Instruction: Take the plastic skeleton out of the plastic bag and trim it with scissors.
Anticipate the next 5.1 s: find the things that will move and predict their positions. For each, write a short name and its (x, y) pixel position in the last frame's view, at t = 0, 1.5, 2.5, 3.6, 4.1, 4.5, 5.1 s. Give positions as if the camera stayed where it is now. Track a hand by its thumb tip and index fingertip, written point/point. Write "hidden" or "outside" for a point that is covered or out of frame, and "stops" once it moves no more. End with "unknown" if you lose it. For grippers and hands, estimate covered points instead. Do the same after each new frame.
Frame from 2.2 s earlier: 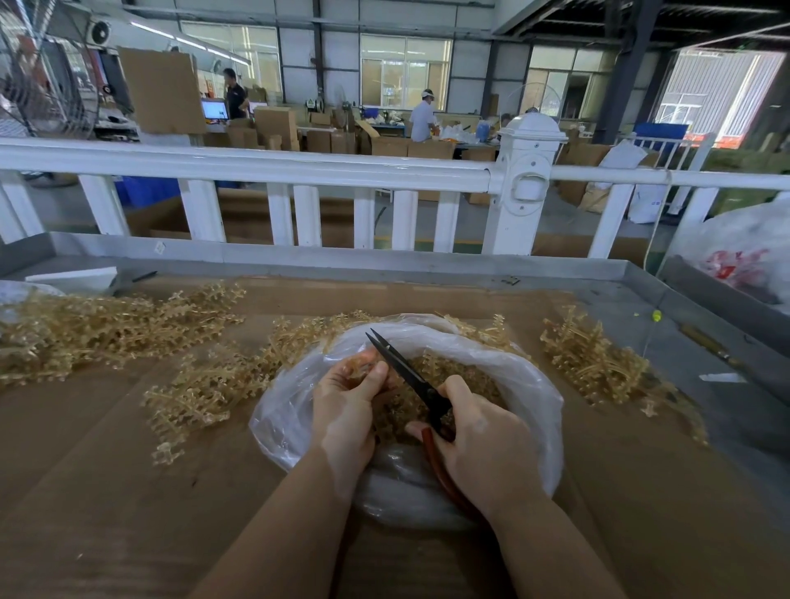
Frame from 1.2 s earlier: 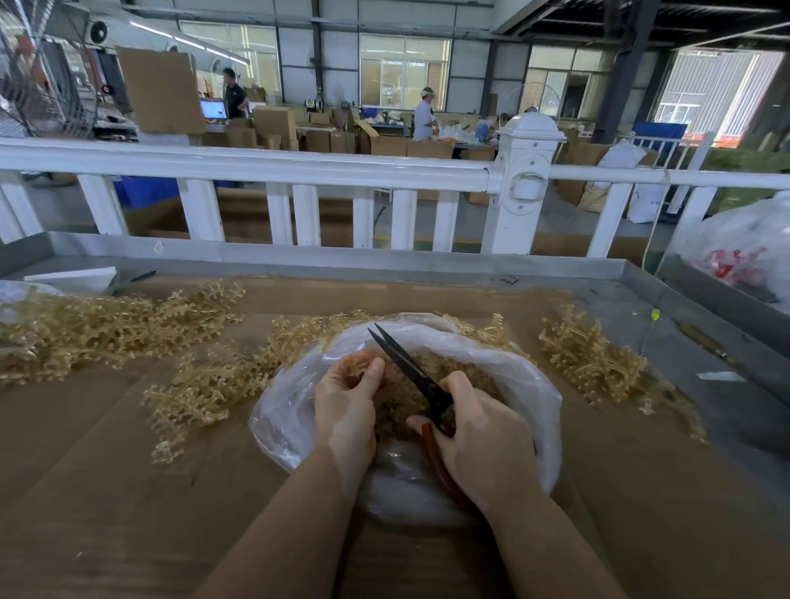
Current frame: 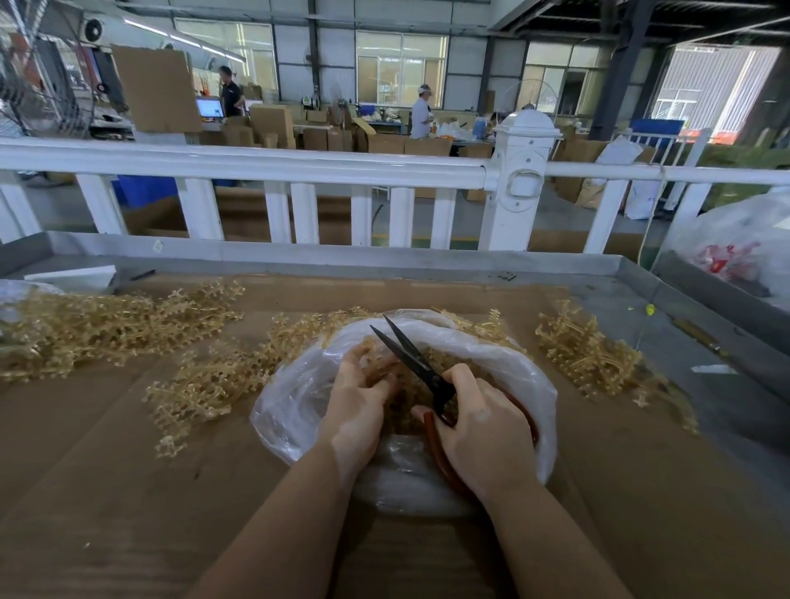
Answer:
left hand: (392, 378)/(383, 340) (375, 362)/(361, 330) (385, 369)/(372, 333) (380, 365)/(373, 338) (381, 362)/(374, 339) (388, 367)/(378, 346) (392, 372)/(386, 345)
right hand: (416, 405)/(439, 379) (400, 416)/(422, 393) (401, 415)/(425, 387) (401, 413)/(427, 387) (401, 414)/(430, 392) (401, 411)/(429, 386) (407, 403)/(434, 378)

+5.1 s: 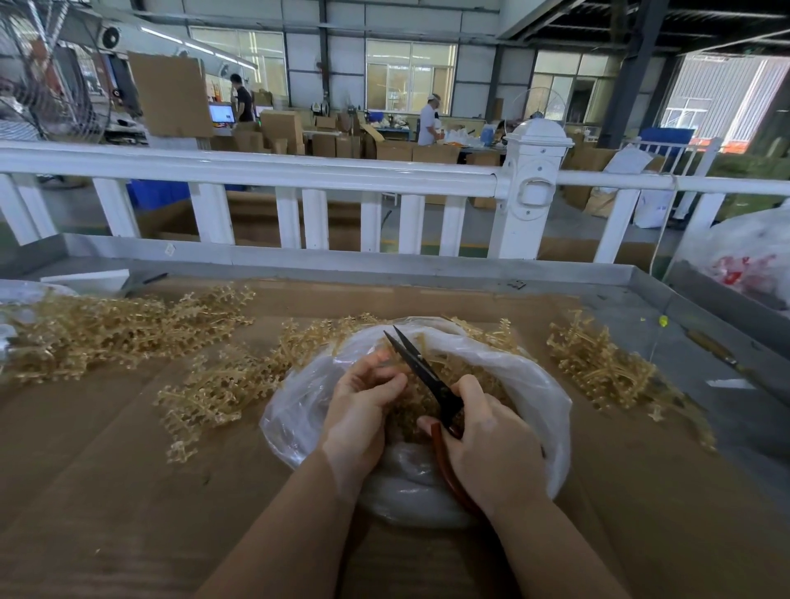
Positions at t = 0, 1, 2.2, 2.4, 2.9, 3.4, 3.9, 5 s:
translucent golden plastic skeleton: (405, 368) (404, 370) (403, 375) (405, 377) (406, 377) (405, 380) (406, 383) (409, 386)
left hand: (403, 381)/(397, 353) (396, 376)/(405, 371) (392, 370)/(389, 353) (393, 372)/(393, 351) (396, 372)/(392, 355) (395, 374)/(383, 360) (398, 374)/(385, 364) (402, 377)/(394, 371)

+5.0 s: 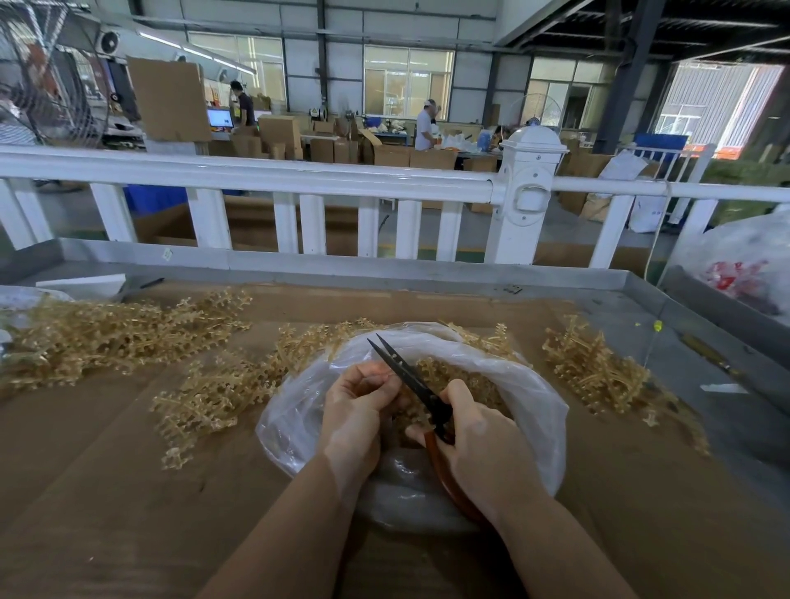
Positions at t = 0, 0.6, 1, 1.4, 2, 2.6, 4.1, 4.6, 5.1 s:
black scissors with red handles: (441, 414) (438, 410) (441, 410) (440, 412) (459, 390) (477, 328) (467, 384) (463, 389) (460, 391)
translucent golden plastic skeleton: (405, 392) (404, 393) (405, 394) (403, 394) (413, 379) (439, 364) (420, 369) (393, 369) (398, 376)
left hand: (398, 382)/(390, 376) (398, 381)/(388, 374) (400, 382)/(390, 376) (400, 384)/(392, 377) (398, 374)/(397, 362) (407, 349)/(408, 341) (411, 381)/(412, 371) (394, 368)/(394, 363) (430, 411)/(422, 388)
right hand: (405, 425)/(430, 402) (406, 415)/(428, 388) (409, 419)/(430, 387) (408, 414)/(434, 398) (440, 396)/(443, 374) (450, 338)/(457, 315) (439, 389)/(453, 367) (440, 399)/(448, 369) (439, 405)/(447, 379)

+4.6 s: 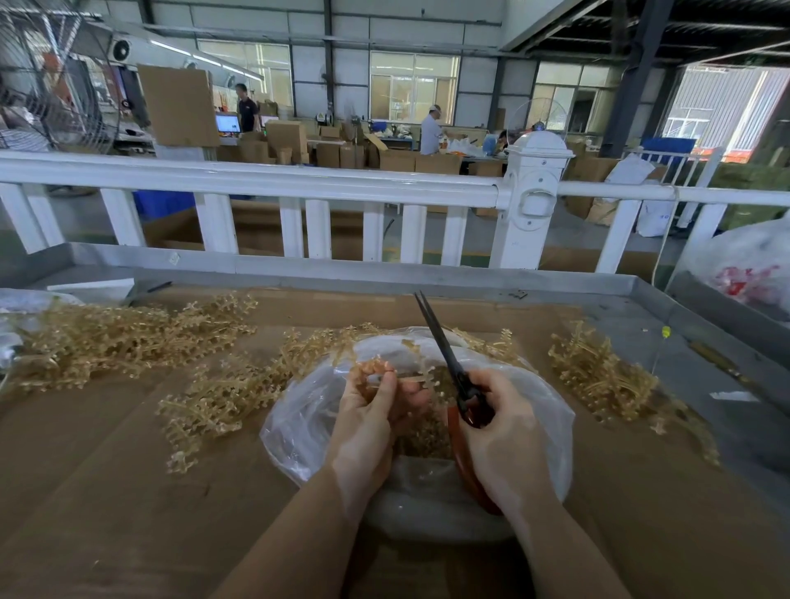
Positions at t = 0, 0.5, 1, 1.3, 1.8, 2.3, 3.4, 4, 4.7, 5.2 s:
black scissors with red handles: (468, 395) (465, 398) (460, 396) (458, 397) (462, 394) (459, 397) (436, 419) stops
translucent golden plastic skeleton: (397, 374) (402, 382) (406, 383) (407, 384) (403, 380) (390, 385) (343, 384) stops
left hand: (398, 374)/(399, 368) (434, 418)/(427, 395) (441, 430)/(430, 389) (438, 412)/(424, 389) (431, 426)/(426, 384) (430, 401)/(417, 396) (370, 376)/(373, 367) (372, 380)/(374, 370) (375, 380)/(376, 371) (380, 384)/(376, 377)
right hand: (444, 405)/(453, 375) (444, 412)/(452, 385) (441, 413)/(449, 384) (439, 414)/(447, 386) (444, 409)/(449, 385) (444, 417)/(448, 386) (409, 444)/(427, 406) (409, 443)/(422, 406) (403, 452)/(433, 425) (401, 447)/(430, 424)

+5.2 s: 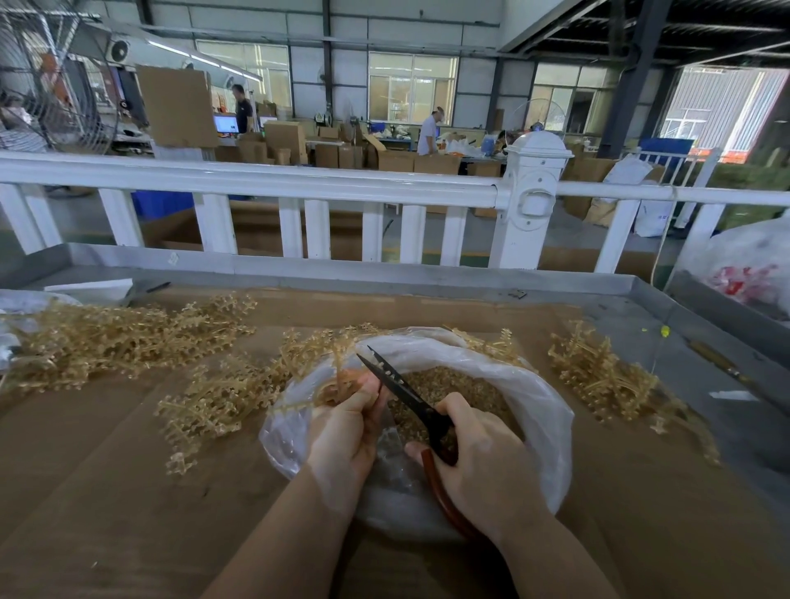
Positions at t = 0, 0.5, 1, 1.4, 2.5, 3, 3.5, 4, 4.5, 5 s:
left hand: (380, 384)/(377, 377) (385, 386)/(384, 379) (390, 385)/(387, 377) (401, 394)/(397, 380) (376, 366)/(379, 373) (385, 372)/(379, 382) (390, 374)/(391, 379) (383, 373)/(384, 367) stops
right hand: (402, 447)/(431, 424) (400, 436)/(428, 412) (403, 437)/(435, 419) (407, 436)/(436, 412) (408, 448)/(435, 422) (401, 441)/(430, 415) (422, 429)/(428, 404) (420, 424)/(427, 409) (419, 429)/(429, 403) (420, 430)/(430, 407)

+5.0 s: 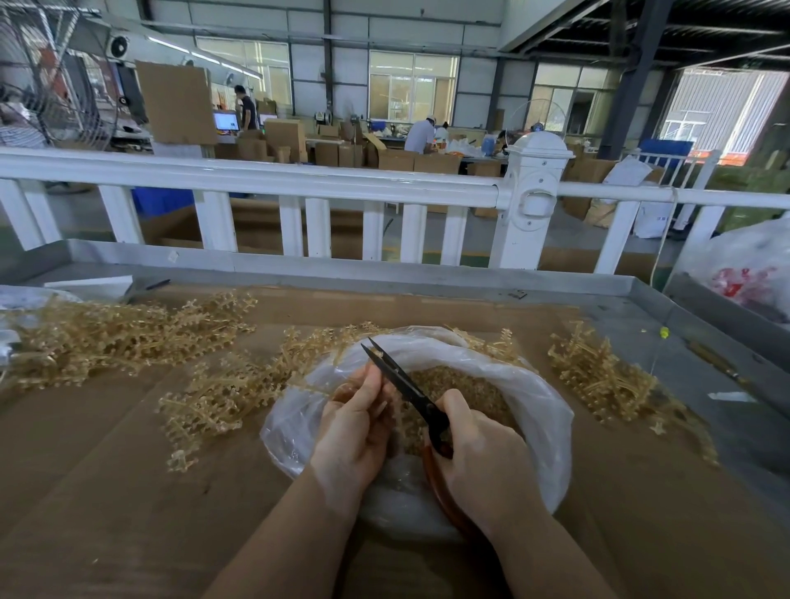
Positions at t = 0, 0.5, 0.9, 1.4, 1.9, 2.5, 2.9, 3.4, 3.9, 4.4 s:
black scissors with red handles: (437, 421) (443, 418) (450, 413) (441, 414) (437, 409) (440, 410) (441, 410) (451, 402) (466, 387) (474, 383)
translucent golden plastic skeleton: (357, 384) (356, 385) (358, 384) (360, 382) (364, 380) (368, 380) (370, 379) (374, 378) (408, 368) (413, 371)
left hand: (384, 369)/(386, 368) (377, 371)/(381, 367) (388, 370)/(390, 366) (388, 379)/(380, 380) (396, 379)/(401, 375) (402, 376)/(399, 372) (404, 380)/(398, 378) (402, 373)/(402, 370) (405, 370)/(434, 370) (407, 378)/(415, 371)
right hand: (420, 429)/(429, 406) (416, 434)/(432, 403) (422, 428)/(443, 402) (415, 432)/(435, 406) (407, 422)/(426, 405) (428, 427)/(437, 404) (424, 424)/(434, 409) (424, 414)/(442, 399) (448, 390)/(452, 373) (453, 391)/(460, 375)

